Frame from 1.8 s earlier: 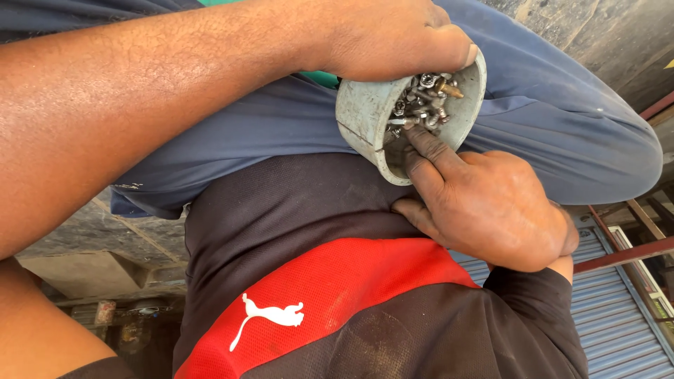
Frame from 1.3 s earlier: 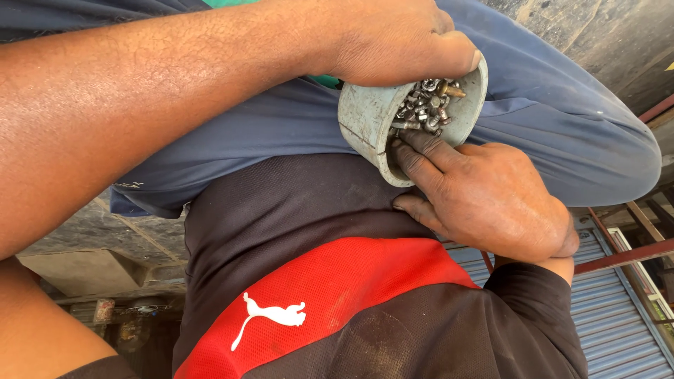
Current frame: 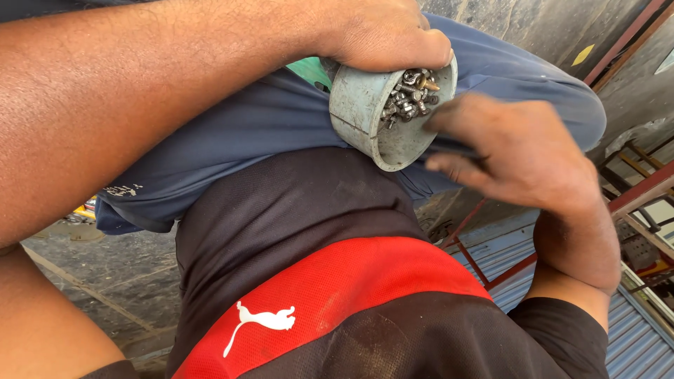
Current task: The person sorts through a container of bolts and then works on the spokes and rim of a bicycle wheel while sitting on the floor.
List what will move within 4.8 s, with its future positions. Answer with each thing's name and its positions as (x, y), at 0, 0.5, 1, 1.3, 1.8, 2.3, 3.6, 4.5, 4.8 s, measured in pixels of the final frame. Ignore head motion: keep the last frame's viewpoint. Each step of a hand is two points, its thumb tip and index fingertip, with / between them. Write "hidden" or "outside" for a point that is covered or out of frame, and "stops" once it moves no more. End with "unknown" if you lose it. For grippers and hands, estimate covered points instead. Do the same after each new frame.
left hand: (445, 46)/(415, 52) (441, 57)/(410, 55) (437, 64)/(414, 55) (441, 55)/(411, 58) (432, 71)/(415, 63) (446, 68)/(419, 61) (437, 51)/(418, 58) (437, 70)/(425, 62) (434, 60)/(420, 56)
right hand: (425, 169)/(424, 125) (413, 182)/(411, 147) (401, 176)/(392, 133) (422, 182)/(409, 145) (400, 182)/(390, 140) (400, 182)/(381, 129) (549, 167)/(533, 161) (387, 180)/(389, 129) (386, 177)/(379, 124)

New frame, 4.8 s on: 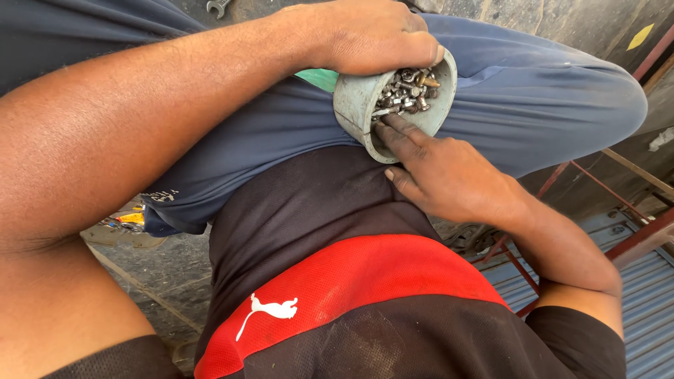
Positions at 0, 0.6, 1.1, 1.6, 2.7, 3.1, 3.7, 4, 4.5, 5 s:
grey-green cup of bolts: (395, 99) (391, 98) (394, 103) (395, 104) (392, 107) (389, 110) (389, 110) (390, 111) (387, 93) (383, 82)
left hand: (426, 56)/(418, 54) (415, 63)/(413, 57) (428, 55)/(418, 61) (428, 65)/(420, 62) (426, 59)/(408, 67) (429, 65)/(415, 68) (427, 65)/(411, 66) (426, 67)/(411, 68) (430, 48)/(415, 40) (422, 42)/(407, 38)
right hand: (391, 175)/(382, 125) (386, 176)/(387, 131) (394, 183)/(382, 138) (401, 184)/(392, 137) (398, 185)/(389, 143) (387, 178)/(373, 139) (392, 182)/(377, 115) (394, 182)/(382, 133) (403, 168)/(370, 119) (399, 172)/(374, 136)

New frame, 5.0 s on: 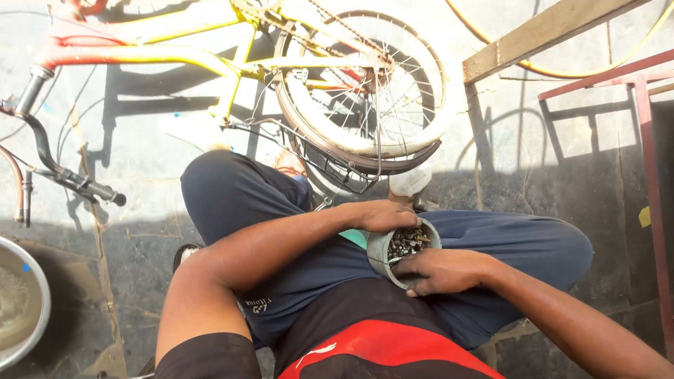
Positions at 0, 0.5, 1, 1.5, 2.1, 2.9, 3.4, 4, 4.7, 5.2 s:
grey-green cup of bolts: (403, 251) (400, 240) (415, 208) (434, 185) (448, 168) (464, 173) (483, 179) stops
small silver bolt: hidden hidden hidden hidden hidden (440, 153) (424, 150) (422, 151) (422, 153) (423, 156)
left hand: (414, 220)/(412, 223) (407, 210)/(409, 219) (406, 171)/(411, 184) (413, 137)/(411, 124) (413, 140)/(411, 136) (416, 150)/(424, 162) (420, 148)/(423, 157) (416, 147)/(416, 158) (417, 145)/(418, 157) (417, 150)/(419, 163)
right hand: (413, 295)/(393, 274) (426, 279)/(415, 264) (445, 235)/(438, 225) unknown

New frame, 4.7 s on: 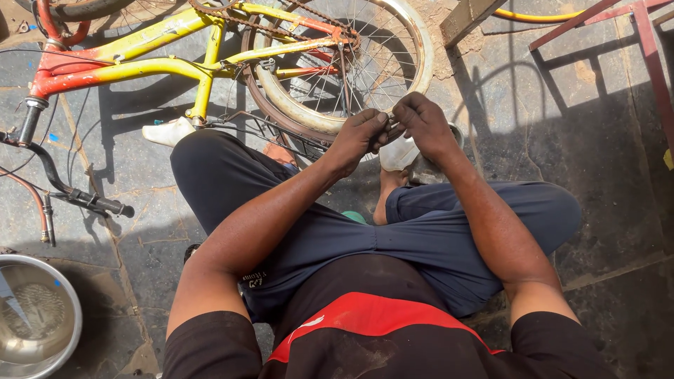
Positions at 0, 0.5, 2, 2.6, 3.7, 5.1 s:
small silver bolt: (390, 122) (390, 125) (389, 128) (387, 132) (385, 135) (384, 121)
left hand: (383, 115)/(387, 127) (382, 119)/(387, 132) (378, 118)/(383, 132) (375, 119)/(379, 139) (375, 118)/(377, 138) (360, 114)/(381, 118)
right hand: (396, 117)/(393, 112) (396, 120)/(396, 116) (395, 124)/(392, 119) (392, 129)/(391, 122) (391, 131)/(390, 124) (389, 125)/(388, 120)

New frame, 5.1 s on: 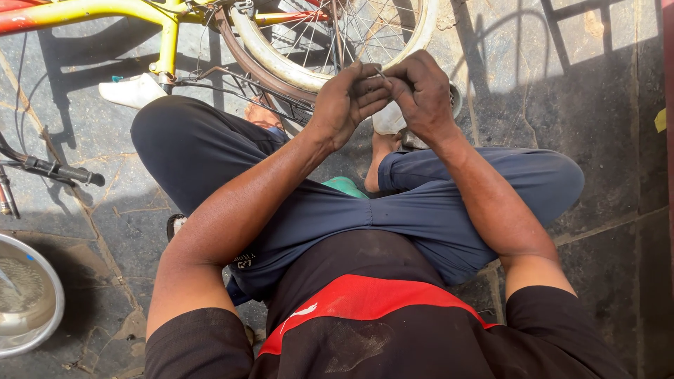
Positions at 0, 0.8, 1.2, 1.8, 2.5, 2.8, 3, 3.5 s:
small silver bolt: (382, 76) (370, 89) (371, 93) (373, 93) hidden hidden hidden hidden
left hand: (353, 66)/(377, 72) (357, 82)/(354, 53) (355, 88)/(351, 53) (358, 80)/(351, 47) (366, 85)/(360, 59) (375, 90)/(363, 71) (374, 86)/(360, 67) (383, 90)/(364, 73)
right hand: (387, 82)/(386, 75) (376, 97)/(380, 89) (376, 102)/(379, 92) (375, 98)/(383, 95) (425, 95)/(427, 98) (406, 106)/(407, 106) (404, 97)/(405, 95) (398, 91)/(405, 90)

